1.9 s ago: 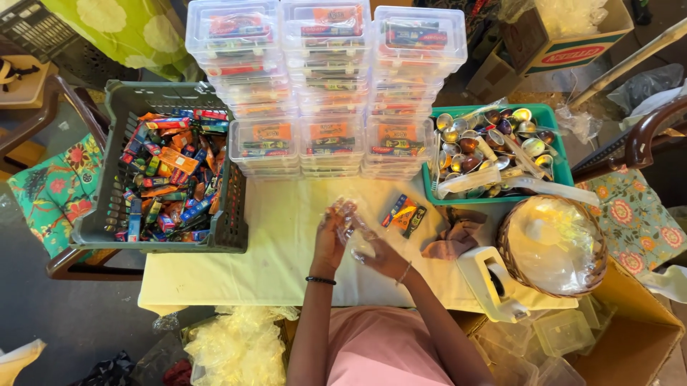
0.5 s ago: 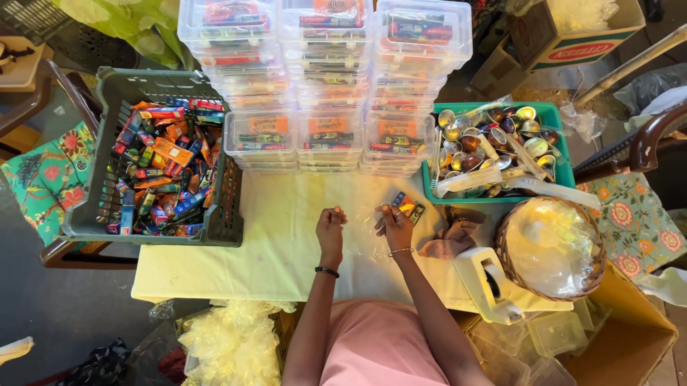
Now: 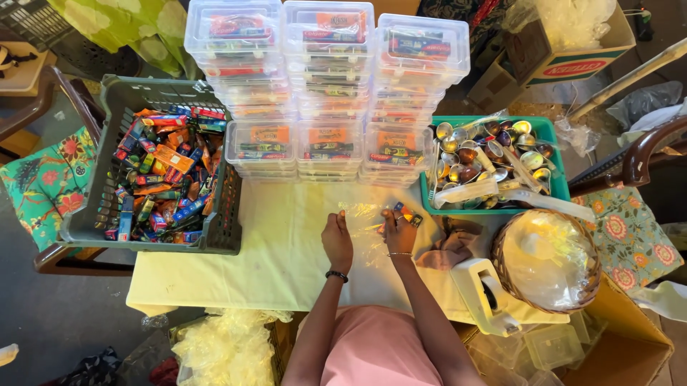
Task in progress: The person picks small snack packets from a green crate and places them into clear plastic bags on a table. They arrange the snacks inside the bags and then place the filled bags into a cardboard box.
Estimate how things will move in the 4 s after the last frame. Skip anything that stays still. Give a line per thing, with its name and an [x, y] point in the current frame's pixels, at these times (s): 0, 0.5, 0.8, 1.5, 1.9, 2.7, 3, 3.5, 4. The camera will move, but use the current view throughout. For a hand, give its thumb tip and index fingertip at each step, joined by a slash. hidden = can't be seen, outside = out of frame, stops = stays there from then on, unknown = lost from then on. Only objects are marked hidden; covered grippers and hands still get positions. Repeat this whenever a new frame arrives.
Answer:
clear plastic bag: [365, 227] [342, 235] [342, 236] [312, 248] [318, 251] [325, 248] [326, 244] stops
left hand: [342, 212]/[342, 224] [314, 231]/[319, 238] [321, 246]/[314, 249] [289, 247]/[283, 244] [297, 254]/[305, 249] [302, 261]/[310, 240] [305, 261]/[313, 239] stops
right hand: [384, 209]/[381, 215] [359, 230]/[361, 235] [357, 234]/[358, 235] [332, 257]/[332, 256] [334, 257]/[335, 259] [345, 256]/[344, 255] [341, 259]/[341, 249] [343, 260]/[348, 248] [341, 261]/[341, 243]

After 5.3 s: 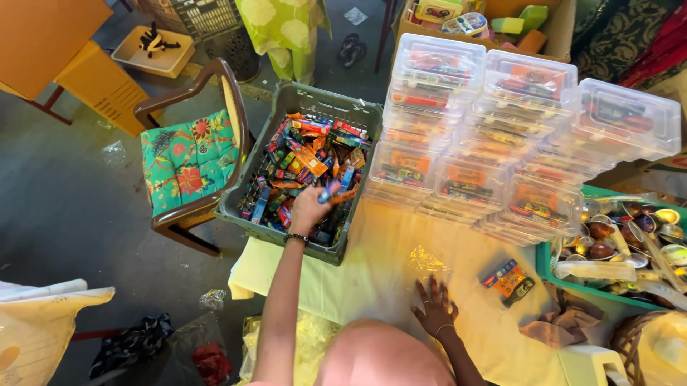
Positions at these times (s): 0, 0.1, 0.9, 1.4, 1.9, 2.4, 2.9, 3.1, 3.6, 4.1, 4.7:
dark green snack packet: hidden hidden [287, 182] [294, 183] [294, 181] [293, 171] [292, 169] [293, 168] [295, 167] [291, 178] [361, 222]
blue and red snack packet: [328, 192] [315, 179] [274, 169] [270, 172] [266, 175] [268, 171] [269, 170] [269, 169] [270, 166] [265, 169] [299, 156]
left hand: [328, 201]/[322, 197] [323, 187]/[315, 187] [276, 178]/[288, 166] [274, 178]/[284, 168] [272, 178]/[281, 169] [273, 177]/[283, 167] [274, 176]/[284, 166] [274, 176]/[284, 165] [274, 174]/[285, 158] [271, 175]/[280, 159] [315, 160]/[311, 161]

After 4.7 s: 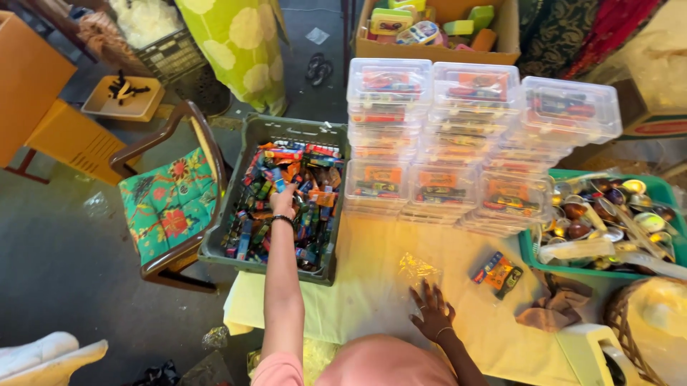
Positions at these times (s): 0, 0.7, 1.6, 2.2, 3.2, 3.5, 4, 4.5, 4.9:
clear plastic bag: [418, 276] [418, 276] [418, 276] [418, 276] [439, 283] [448, 282] [442, 290] stops
orange snack packet: hidden [418, 276] [442, 320] [437, 316] [410, 278] stops
dark green snack packet: [334, 253] [414, 284] [418, 310] [474, 336] [474, 336] [482, 318] [485, 318] [469, 309] [465, 318]
blue and red snack packet: [279, 181] [400, 257] [391, 270] [422, 285] [427, 274] [425, 280] [436, 296] stops
left hand: [295, 182]/[292, 184] [401, 266]/[407, 268] [383, 281]/[379, 275] [410, 295]/[411, 290] [436, 289]/[425, 285] [435, 292]/[423, 289] [428, 310]/[425, 295] [431, 310]/[426, 298] [434, 306]/[427, 296]
right hand: [410, 318]/[411, 289] [423, 280]/[424, 254] [450, 326]/[452, 326] [441, 313]/[442, 312] [444, 298]/[440, 296] [450, 318]/[447, 309] [465, 308]/[463, 304] [464, 310]/[464, 306] [454, 315]/[453, 312]

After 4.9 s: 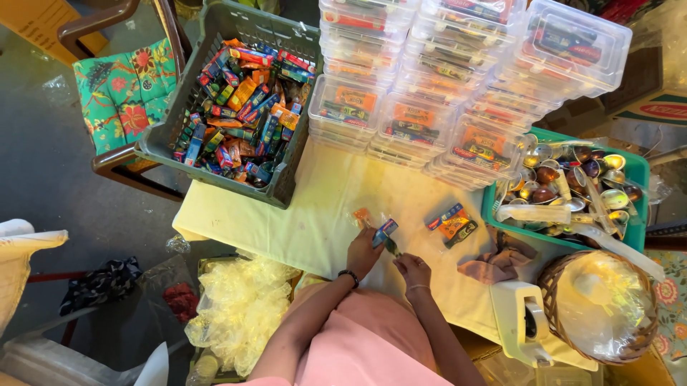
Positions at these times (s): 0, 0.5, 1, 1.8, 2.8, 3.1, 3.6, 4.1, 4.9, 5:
clear plastic bag: [375, 214] [371, 210] [360, 210] [354, 208] [345, 211] [344, 212] [351, 218] stops
dark green snack packet: [391, 246] [392, 241] [388, 236] [373, 207] [366, 204] [365, 202] [369, 205] [374, 207] stops
blue and red snack packet: [384, 232] [381, 233] [381, 232] [380, 232] [379, 234] [379, 231] [377, 234] [376, 234] [362, 237] [361, 236]
left hand: [382, 243]/[378, 233] [378, 243]/[374, 235] [378, 243]/[375, 235] [375, 242]/[373, 234] [374, 245]/[371, 236] [373, 245]/[371, 237] [373, 247]/[370, 237] [371, 247]/[368, 236] [357, 250]/[360, 226] [358, 250]/[358, 227]
right hand: [402, 256]/[403, 254] [405, 255]/[407, 253] [400, 243]/[401, 241] [395, 230]/[395, 231] [388, 225]/[386, 217] [388, 227]/[388, 223] [377, 243]/[382, 245] [373, 247]/[377, 246] [375, 244]/[376, 241] [377, 246]/[374, 237]

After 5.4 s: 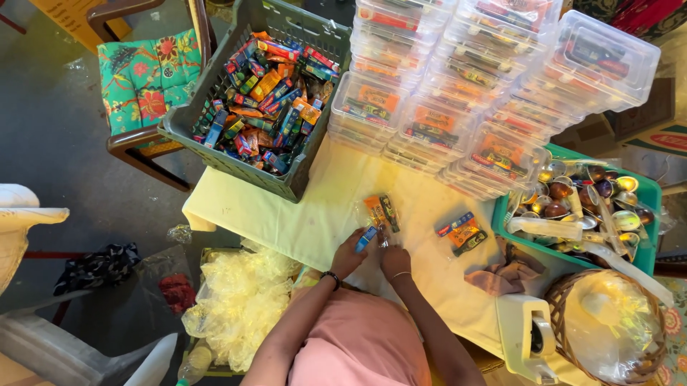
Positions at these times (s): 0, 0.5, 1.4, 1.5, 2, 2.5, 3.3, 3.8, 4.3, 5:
orange snack packet: [375, 210] [379, 212] [379, 212] [379, 212] [379, 212] [380, 213] [382, 215] [383, 216] [388, 215] [386, 222]
dark green snack packet: [389, 212] [391, 212] [391, 212] [391, 212] [391, 212] [392, 213] [393, 217] [395, 218] [398, 217] [397, 225]
blue and red snack packet: [366, 239] [391, 255] [378, 238] [373, 233] [371, 223] [368, 218] [369, 220] [371, 221] [375, 219] [372, 227]
left hand: [364, 253]/[366, 231] [376, 263]/[388, 247] [369, 268]/[373, 242] [369, 269]/[374, 244] [369, 271]/[375, 246] [368, 270]/[377, 247] [364, 244]/[364, 242] [361, 246]/[362, 244] [367, 241]/[368, 241] [369, 253]/[367, 254]
right hand: [386, 254]/[383, 243] [404, 250]/[394, 251] [389, 256]/[389, 247] [381, 254]/[384, 244] [381, 244]/[381, 239] [382, 246]/[379, 244] [402, 240]/[405, 241] [402, 245]/[405, 242] [407, 243]/[408, 240] [402, 252]/[403, 251]

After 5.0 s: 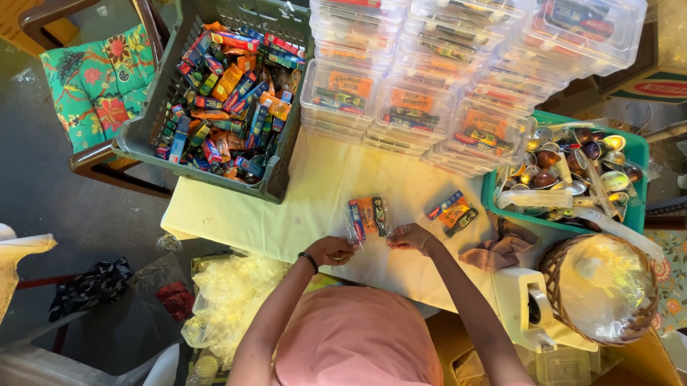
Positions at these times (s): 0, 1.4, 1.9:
right hand: [388, 242]/[389, 241] [403, 240]/[397, 238] [389, 217]/[375, 220]

